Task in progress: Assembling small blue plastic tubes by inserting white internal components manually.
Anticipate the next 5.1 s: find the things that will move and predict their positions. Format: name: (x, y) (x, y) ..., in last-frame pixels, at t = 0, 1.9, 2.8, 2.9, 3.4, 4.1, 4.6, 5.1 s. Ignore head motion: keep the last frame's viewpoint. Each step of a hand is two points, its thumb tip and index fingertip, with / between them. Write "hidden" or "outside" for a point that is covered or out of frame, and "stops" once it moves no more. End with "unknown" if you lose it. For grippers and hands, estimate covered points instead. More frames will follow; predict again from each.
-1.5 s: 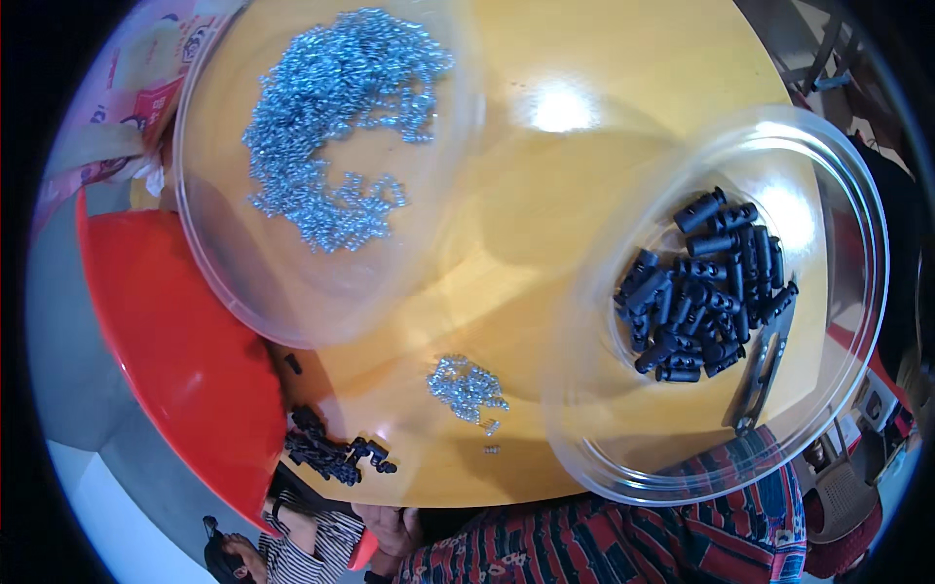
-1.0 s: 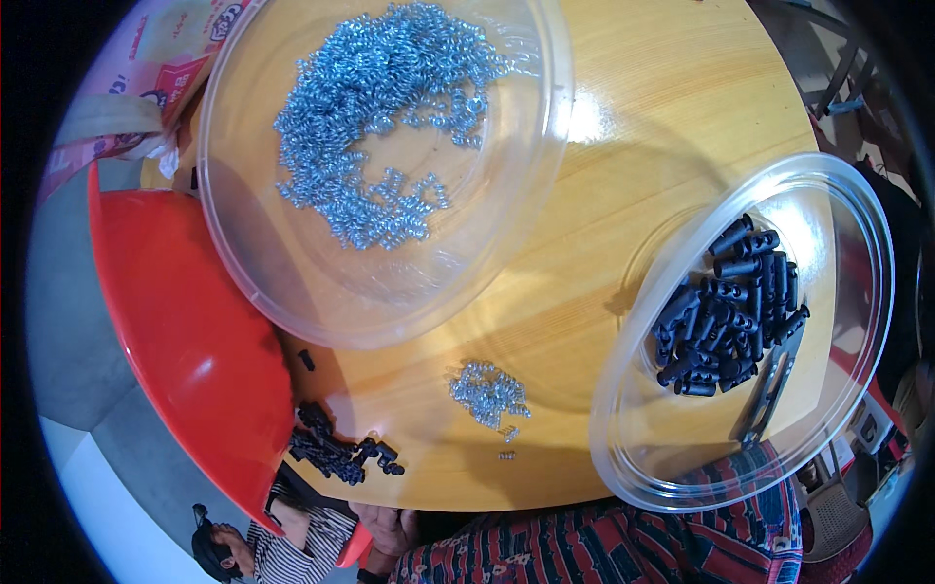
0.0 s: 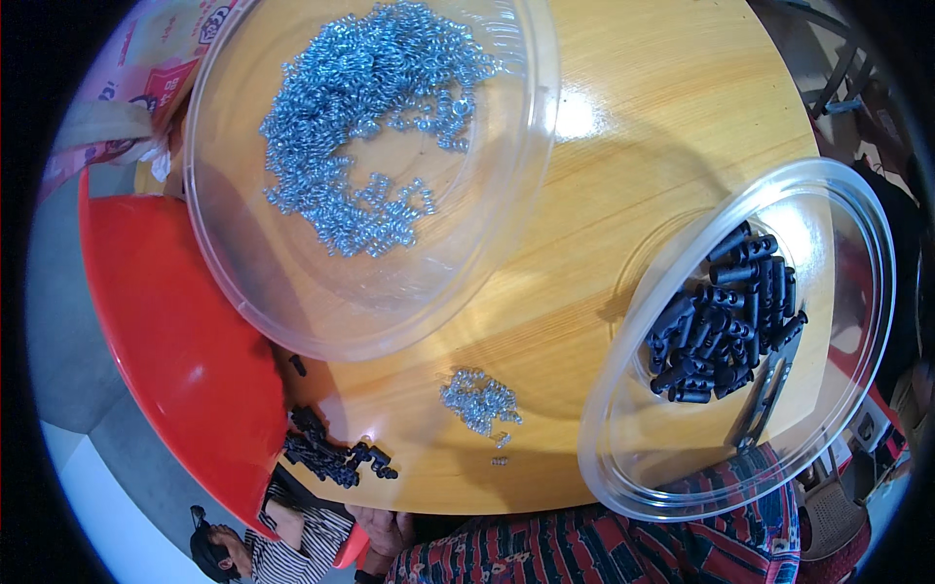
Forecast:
dark blue plastic tube: hidden (417, 500) (429, 540) (427, 538) (422, 550) stops
small metal spring: hidden hidden (410, 559) (411, 561) (425, 558) (428, 556) (430, 560) (420, 562)
left hand: (406, 503)/(394, 484) (434, 496)/(425, 497) (432, 543)/(428, 538) (435, 543)/(430, 538) (430, 554)/(425, 549) (433, 551)/(428, 546) (435, 554)/(431, 546) (427, 552)/(424, 545)
right hand: (558, 244)/(549, 234) (676, 318)/(671, 303) (413, 562)/(396, 555) (415, 564)/(394, 557) (433, 561)/(420, 558) (433, 555)/(422, 560) (439, 559)/(425, 563) (422, 557)/(412, 551)

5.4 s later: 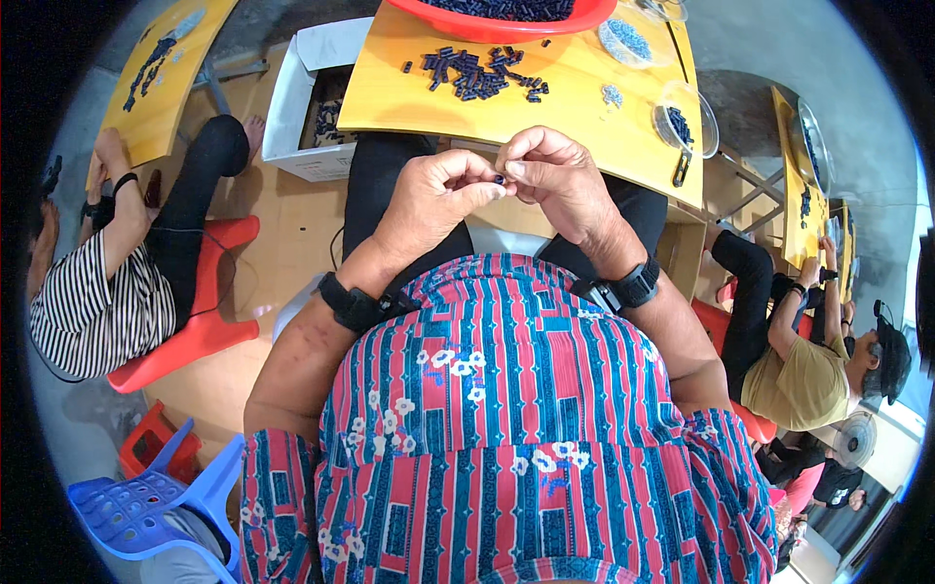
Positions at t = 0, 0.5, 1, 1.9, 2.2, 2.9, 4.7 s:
right hand: (510, 168)/(507, 160) (518, 157)/(517, 145) (518, 163)/(518, 151) (515, 173)/(504, 160) (513, 174)/(503, 163) (562, 172)/(561, 168) (532, 173)/(529, 158)

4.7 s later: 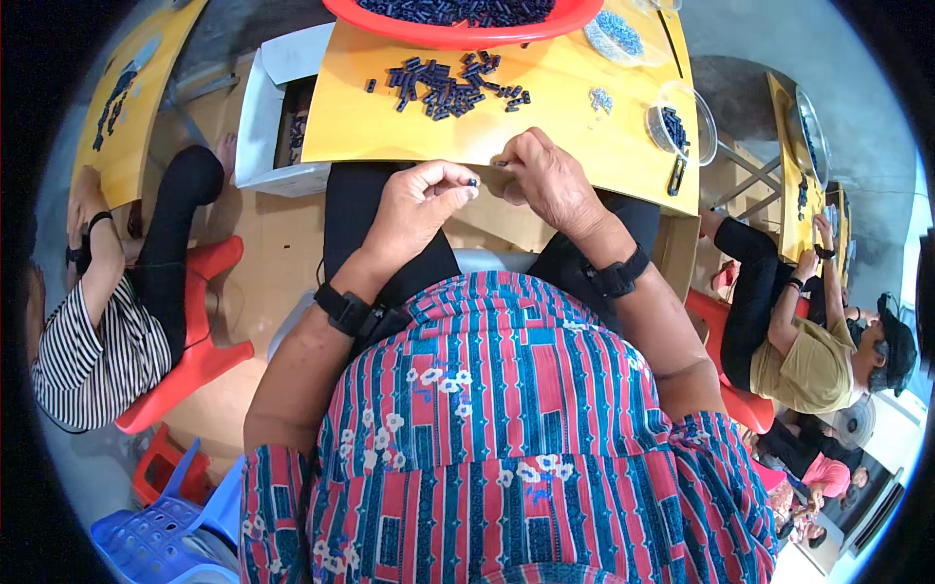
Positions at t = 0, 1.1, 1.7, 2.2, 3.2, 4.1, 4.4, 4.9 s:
dark blue plastic plunger: hidden hidden (499, 170) (491, 182) (490, 182) (484, 184) hidden hidden
right hand: (515, 170)/(511, 155) (493, 182)/(482, 176) (503, 172)/(499, 168) (499, 182)/(503, 179) (501, 185)/(496, 178) (503, 190)/(487, 181) (502, 187)/(485, 178) (496, 192)/(483, 184)

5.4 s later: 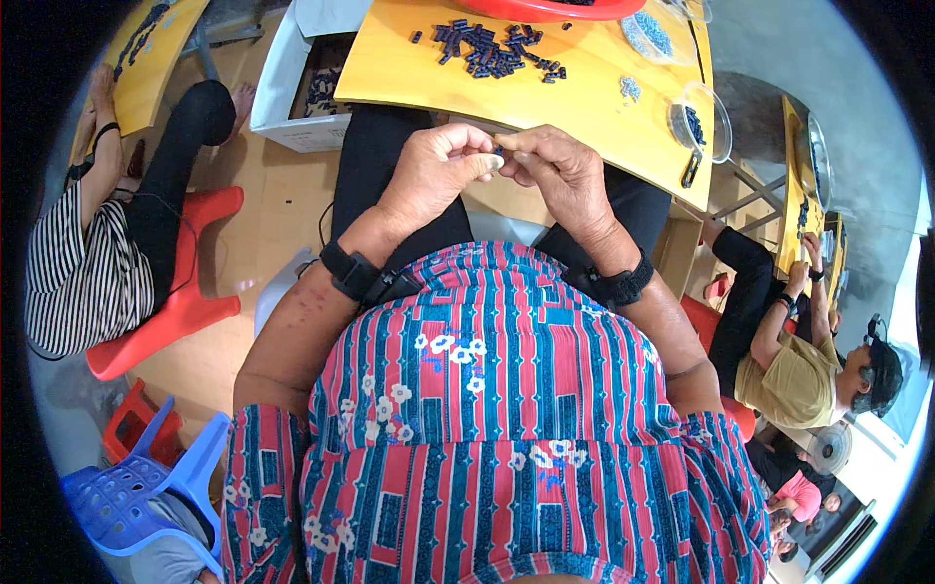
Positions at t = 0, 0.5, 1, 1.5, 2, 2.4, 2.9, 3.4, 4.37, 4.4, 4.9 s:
dark blue plastic tube: (498, 152) (506, 124) (519, 144) (516, 154) (514, 164) (512, 172) (502, 181) hidden hidden hidden hidden
dark blue plastic plunger: hidden (512, 125) (523, 145) (522, 154) (521, 163) (521, 170) (510, 178) hidden hidden hidden hidden
left hand: (495, 161)/(493, 159) (496, 129)/(497, 122) (510, 146)/(507, 139) (508, 161)/(505, 155) (505, 196)/(498, 186) (503, 177)/(494, 169) (488, 186)/(493, 178) (445, 199)/(445, 193) unknown
right hand: (518, 160)/(504, 146) (519, 131)/(513, 121) (530, 137)/(524, 139) (518, 153)/(520, 153) (510, 190)/(522, 188) (516, 184)/(509, 170) (512, 183)/(510, 173) (702, 148)/(704, 139) (559, 128)/(562, 112) stops

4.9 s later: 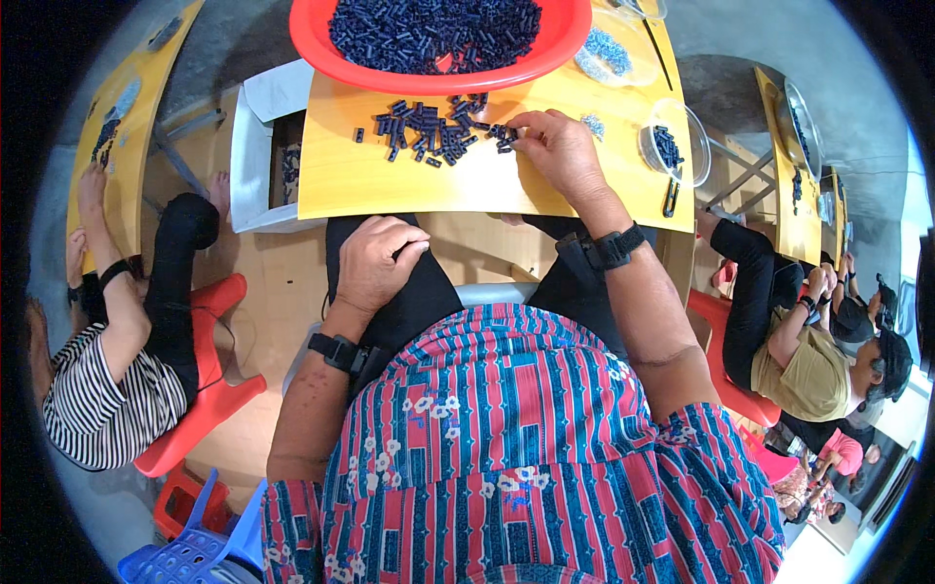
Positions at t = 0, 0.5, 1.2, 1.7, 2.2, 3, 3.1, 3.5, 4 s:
dark blue plastic tube: (505, 149) (494, 181) (448, 222) (442, 218) (435, 218) (451, 222) (451, 227) (455, 228) (451, 244)
left hand: (422, 244)/(420, 239) (434, 242)/(439, 233) (448, 213)/(457, 202) (443, 210)/(450, 201) (433, 207)/(440, 197) (445, 213)/(455, 206) (446, 218)/(455, 212) (449, 234)/(449, 228) (445, 249)/(445, 245)
right hand: (521, 144)/(518, 125) (498, 192)/(498, 170) (463, 223)/(455, 199) (465, 220)/(459, 194) (454, 216)/(461, 205) (464, 213)/(457, 205) (463, 217)/(455, 213) (501, 188)/(496, 182) (508, 154)/(505, 146)

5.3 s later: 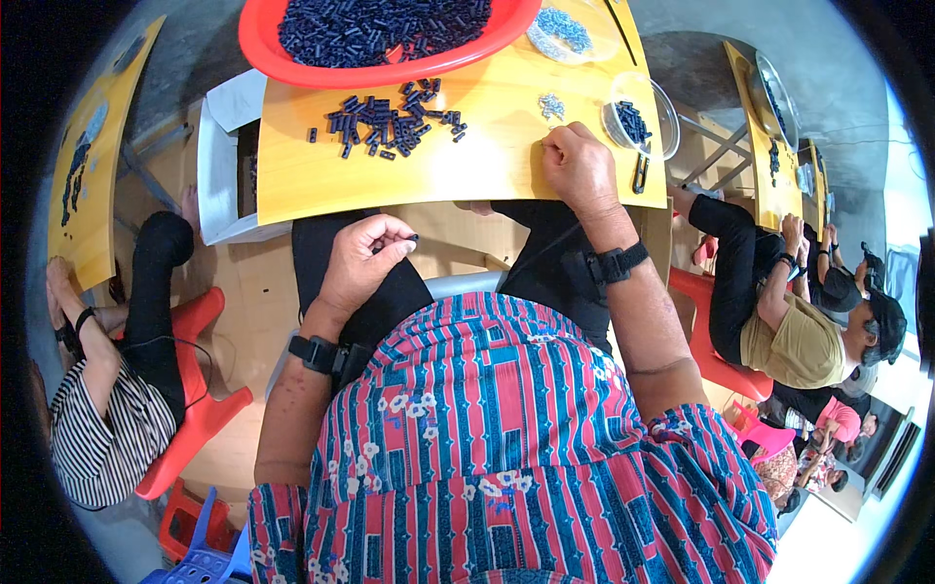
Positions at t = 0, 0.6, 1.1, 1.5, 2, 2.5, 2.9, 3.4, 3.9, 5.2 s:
dark blue plastic tube: (413, 237) (415, 232) (423, 214) (424, 219) (423, 218) (420, 220) (419, 218) (414, 208) (409, 216) (398, 227)
small metal spring: hidden hidden (455, 194) (432, 210) (426, 215) (423, 212) (420, 209) (416, 206) hidden (402, 227)
left hand: (408, 245)/(408, 240) (409, 241)/(409, 235) (417, 227)/(421, 217) (421, 231)/(423, 224) (418, 230)/(422, 226) (417, 229)/(421, 226) (418, 227)/(420, 222) (407, 217)/(414, 211) (407, 221)/(413, 217) (396, 237)/(393, 230)
right hand: (552, 146)/(549, 145) (539, 149)/(528, 137) (460, 190)/(447, 184) (438, 208)/(424, 201) (434, 215)/(419, 208) (436, 218)/(416, 214) (428, 218)/(417, 211) (433, 215)/(418, 200) (428, 223)/(415, 215) (483, 157)/(478, 155)

